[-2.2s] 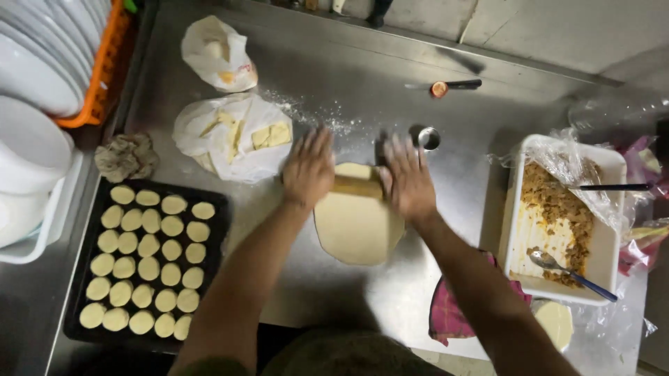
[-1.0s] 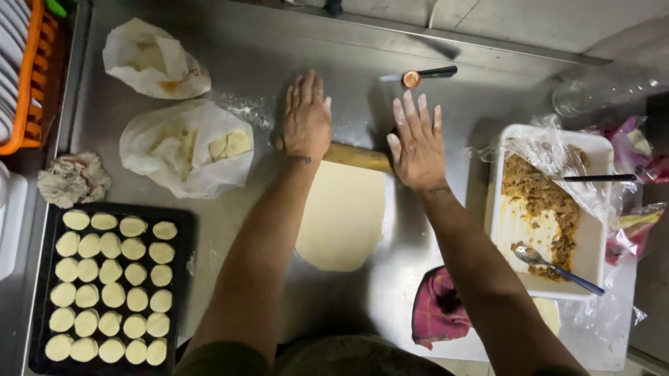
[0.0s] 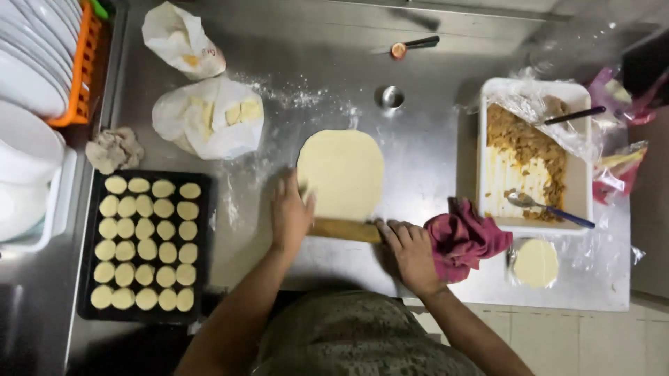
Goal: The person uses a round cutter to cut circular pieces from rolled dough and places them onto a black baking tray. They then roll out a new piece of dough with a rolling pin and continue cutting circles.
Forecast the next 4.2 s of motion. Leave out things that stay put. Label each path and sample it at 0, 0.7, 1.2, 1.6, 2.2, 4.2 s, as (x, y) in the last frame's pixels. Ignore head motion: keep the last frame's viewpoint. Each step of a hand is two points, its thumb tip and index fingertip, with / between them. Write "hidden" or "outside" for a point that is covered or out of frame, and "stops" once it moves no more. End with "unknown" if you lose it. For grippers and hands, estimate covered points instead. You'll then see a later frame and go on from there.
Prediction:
wooden rolling pin: (347, 230) (476, 222) (432, 202) (393, 204) stops
rolled dough sheet: (341, 175) (345, 133) (342, 195) (340, 190) (342, 194) (339, 196)
left hand: (316, 198)/(297, 182) (333, 121)/(325, 118) (345, 247)/(343, 242) (343, 239)/(341, 211) (329, 194)/(330, 186) (339, 229)/(340, 232)
right hand: (391, 252)/(382, 233) (461, 270)/(473, 257) (426, 241)/(446, 222) (357, 235)/(356, 213) (350, 194)/(353, 195) (363, 215)/(362, 214)

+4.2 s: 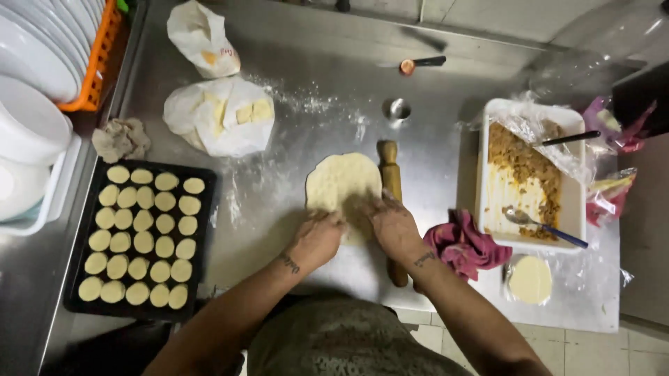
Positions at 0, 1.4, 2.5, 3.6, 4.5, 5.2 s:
wooden rolling pin: (393, 209) (351, 142) (352, 165) (353, 218) (385, 199) (398, 201)
rolled dough sheet: (343, 195) (344, 186) (346, 175) (349, 193) (343, 187) (343, 188)
left hand: (341, 228)/(341, 232) (322, 110)/(309, 94) (320, 176)/(313, 152) (361, 193)/(359, 173) (423, 204)/(433, 184) (413, 183)/(423, 163)
right hand: (367, 215)/(365, 215) (380, 109)/(387, 91) (359, 195)/(360, 162) (374, 256)/(380, 228) (384, 248)/(405, 230) (396, 239)/(412, 218)

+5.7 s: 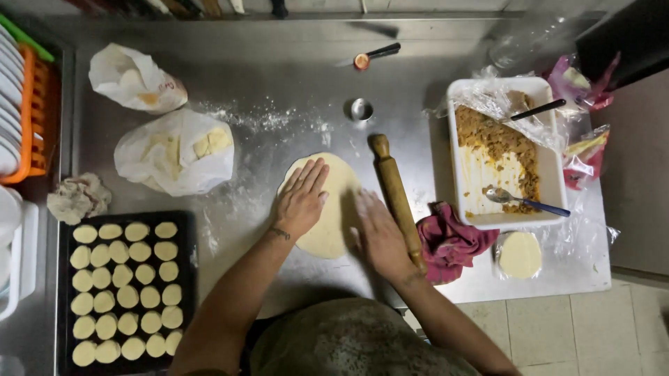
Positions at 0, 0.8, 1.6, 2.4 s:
round metal cutter: (361, 110) hidden (297, 184) (289, 186)
left hand: (328, 196)/(329, 171) (255, 227)/(246, 205) stops
right hand: (356, 228)/(358, 201) (355, 135)/(349, 110) (304, 199)/(293, 173) (269, 177)/(259, 155)

